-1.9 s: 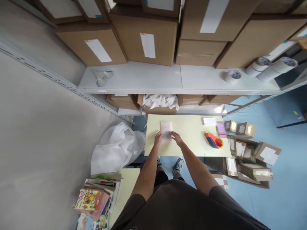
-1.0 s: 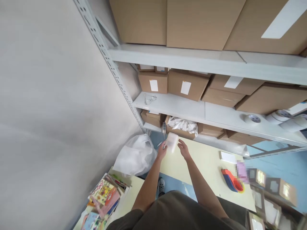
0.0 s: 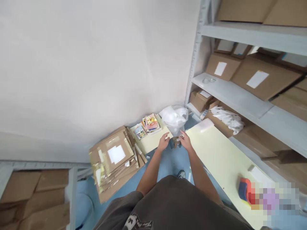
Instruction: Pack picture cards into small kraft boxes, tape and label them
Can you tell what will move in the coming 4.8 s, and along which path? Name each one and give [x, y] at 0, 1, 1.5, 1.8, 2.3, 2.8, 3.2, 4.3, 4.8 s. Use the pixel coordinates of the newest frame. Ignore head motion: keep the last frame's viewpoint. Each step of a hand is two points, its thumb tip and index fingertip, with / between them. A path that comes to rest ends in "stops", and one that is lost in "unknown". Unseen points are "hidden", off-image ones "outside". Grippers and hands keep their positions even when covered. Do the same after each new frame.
small kraft box with white label: [117, 153] [98, 165] [111, 146] [159, 130] [218, 134] [217, 124] [222, 127] [227, 149] [228, 145]
left hand: [170, 137]/[169, 133] [102, 173]/[99, 171] [111, 157]/[110, 152] [149, 138]/[149, 133] [197, 134]/[198, 130] [199, 126]/[201, 124] [201, 126]/[205, 123] [214, 149]/[211, 148] [218, 136]/[218, 128]
right hand: [178, 136]/[178, 130] [123, 161]/[123, 154] [136, 146]/[137, 140] [175, 138]/[175, 132] [226, 153]/[228, 149] [224, 145]/[228, 143] [228, 149]/[233, 146] [213, 164]/[216, 158] [228, 164]/[227, 164]

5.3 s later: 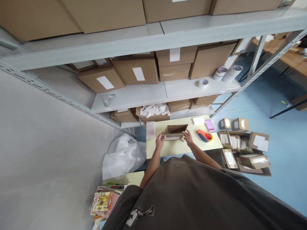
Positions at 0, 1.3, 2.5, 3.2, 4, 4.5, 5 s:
orange and blue tape dispenser: [204, 136] [204, 136] [204, 136] [204, 134] [200, 135] [185, 134] [185, 134]
left hand: [166, 136]/[164, 132] [167, 140]/[167, 138] [168, 137]/[167, 133] [169, 133]/[168, 131] [173, 132]/[169, 132] stops
right hand: [183, 134]/[182, 129] [182, 140]/[180, 133] [182, 136]/[183, 132] [196, 135]/[196, 127] [203, 138]/[202, 135] [189, 137]/[190, 135] [185, 136]/[188, 134]

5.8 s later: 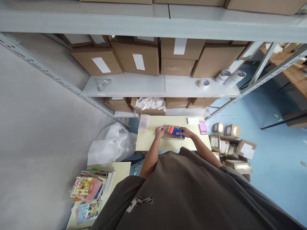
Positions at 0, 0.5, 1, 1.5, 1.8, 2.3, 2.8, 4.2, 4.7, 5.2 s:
small kraft box with white label: [168, 132] [170, 132] [170, 131] [169, 131] [171, 131] [174, 131] [174, 130] [172, 123] [174, 124] [175, 127]
orange and blue tape dispenser: [176, 132] [181, 133] [179, 132] [178, 131] [179, 131] [198, 132] [196, 137] stops
left hand: [166, 127]/[166, 131] [158, 127]/[159, 130] unknown
right hand: [175, 134]/[178, 132] [180, 135]/[184, 133] [178, 133]/[181, 131] [178, 133]/[181, 131] [178, 134]/[181, 132] [196, 135]/[199, 132] [182, 134]/[185, 132] [179, 128]/[183, 125] [180, 130]/[182, 125] [188, 131]/[188, 127]

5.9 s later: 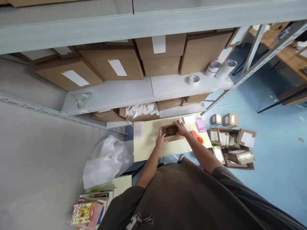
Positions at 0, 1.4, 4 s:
wrapped pale pink card pack: [139, 130] [138, 130] [167, 135]
left hand: [168, 141]/[167, 137] [136, 135]/[134, 132] [161, 143]/[159, 133]
right hand: [174, 129]/[175, 123] [141, 135]/[143, 130] unknown

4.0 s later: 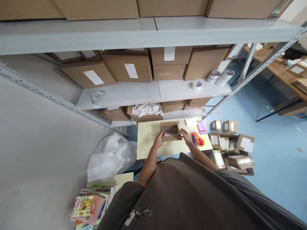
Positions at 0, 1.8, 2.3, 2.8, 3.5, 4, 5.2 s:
orange and blue tape dispenser: [198, 139] [198, 139] [195, 137] [194, 139] [183, 135] [178, 136] [182, 136]
left hand: [164, 141]/[163, 132] [160, 133]/[159, 132] [162, 133]/[159, 130] [166, 134]/[163, 130] [168, 135]/[165, 132] [170, 133]/[170, 135] [164, 131]/[165, 131]

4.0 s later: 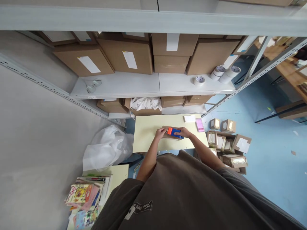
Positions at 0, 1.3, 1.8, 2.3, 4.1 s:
small kraft box with white label: [168, 133] [169, 132] [169, 132] [170, 132] [155, 130]
orange and blue tape dispenser: [175, 133] [180, 132] [180, 132] [180, 132] [162, 128]
left hand: [167, 129]/[167, 131] [161, 126]/[161, 127] [158, 130]/[158, 131] [163, 131]/[158, 127] [154, 126]/[153, 124]
right hand: [174, 134]/[178, 134] [181, 134]/[185, 134] [180, 133]/[184, 133] [180, 132]/[183, 133] [159, 128]/[166, 128]

